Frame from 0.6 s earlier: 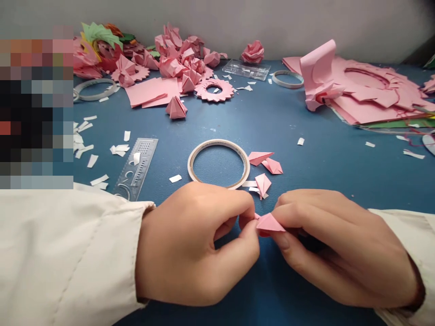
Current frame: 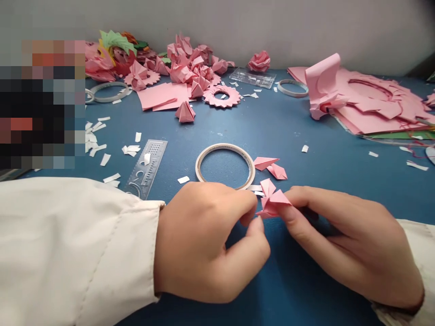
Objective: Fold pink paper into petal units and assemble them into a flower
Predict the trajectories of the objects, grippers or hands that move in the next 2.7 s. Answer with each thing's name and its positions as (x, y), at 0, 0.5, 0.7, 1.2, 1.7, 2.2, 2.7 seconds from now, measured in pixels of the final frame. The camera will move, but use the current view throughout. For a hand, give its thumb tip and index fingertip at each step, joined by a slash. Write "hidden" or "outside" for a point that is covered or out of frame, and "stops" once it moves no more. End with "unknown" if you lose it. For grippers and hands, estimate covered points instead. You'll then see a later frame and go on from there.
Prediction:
folded pink paper petal: (275, 206) (265, 222) (267, 224) (268, 225) (266, 234) (267, 230) (271, 235)
left hand: (246, 218)/(237, 236) (234, 210)/(226, 246) (235, 212)/(226, 247) (238, 219)/(232, 246) (238, 221)/(231, 252) (238, 221)/(230, 248) (240, 226)/(228, 257)
right hand: (259, 240)/(271, 238) (263, 218)/(267, 234) (268, 214)/(266, 228) (258, 244)/(270, 236) (268, 214)/(265, 237) (262, 252)/(280, 245) (274, 220)/(281, 250)

